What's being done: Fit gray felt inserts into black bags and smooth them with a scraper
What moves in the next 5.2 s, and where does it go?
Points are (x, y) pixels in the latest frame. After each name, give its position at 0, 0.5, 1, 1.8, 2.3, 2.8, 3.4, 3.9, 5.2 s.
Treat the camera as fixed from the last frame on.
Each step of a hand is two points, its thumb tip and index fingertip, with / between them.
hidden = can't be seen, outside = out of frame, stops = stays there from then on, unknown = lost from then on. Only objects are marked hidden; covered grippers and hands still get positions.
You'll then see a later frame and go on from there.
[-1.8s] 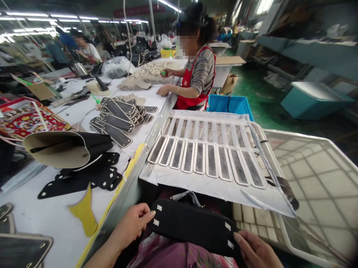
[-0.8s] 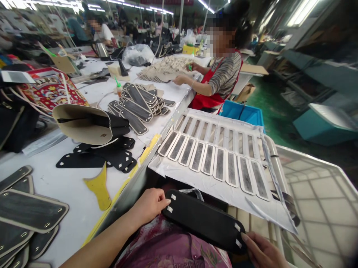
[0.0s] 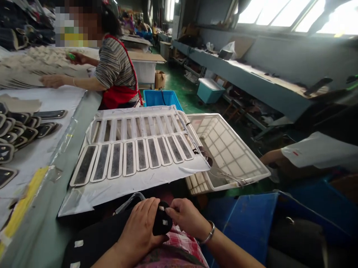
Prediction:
black bag with white-taped studs on its base: (112, 237) (115, 233) (114, 238) (115, 234) (113, 239) (122, 229) (116, 229) (97, 245) (120, 236)
left hand: (162, 234)/(160, 201) (159, 231)/(161, 201) (165, 227)/(161, 203) (166, 232)/(161, 198) (151, 250)/(154, 219) (57, 252)/(51, 267) (61, 251)/(46, 260) (65, 261)/(70, 228) (120, 260)/(119, 212)
right hand: (168, 210)/(172, 217) (168, 210)/(173, 217) (168, 212)/(173, 218) (167, 210)/(172, 211) (161, 214)/(162, 198) outside/(77, 232) outside/(75, 231) (116, 247)/(117, 211) (124, 231)/(138, 209)

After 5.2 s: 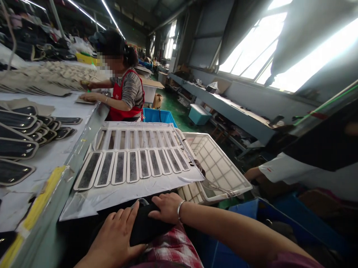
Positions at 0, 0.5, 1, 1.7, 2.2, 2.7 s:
black bag with white-taped studs on its base: (143, 223) (144, 219) (145, 214) (157, 215) (153, 217) (154, 220)

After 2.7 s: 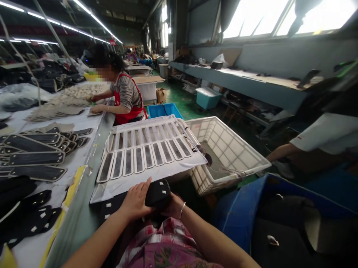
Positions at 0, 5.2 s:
black bag shell with beige lining and clasp: (14, 195) outside

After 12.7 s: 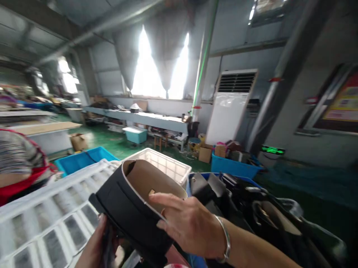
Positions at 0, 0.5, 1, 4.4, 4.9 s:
black bag shell with beige lining and clasp: (140, 208) outside outside hidden outside

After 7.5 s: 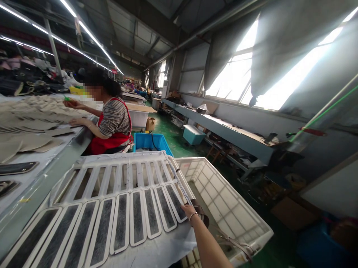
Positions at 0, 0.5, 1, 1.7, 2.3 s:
gray felt insert with cream border: (176, 202) (175, 210) (173, 234) outside outside
flat black scraper: hidden hidden (146, 260) hidden outside

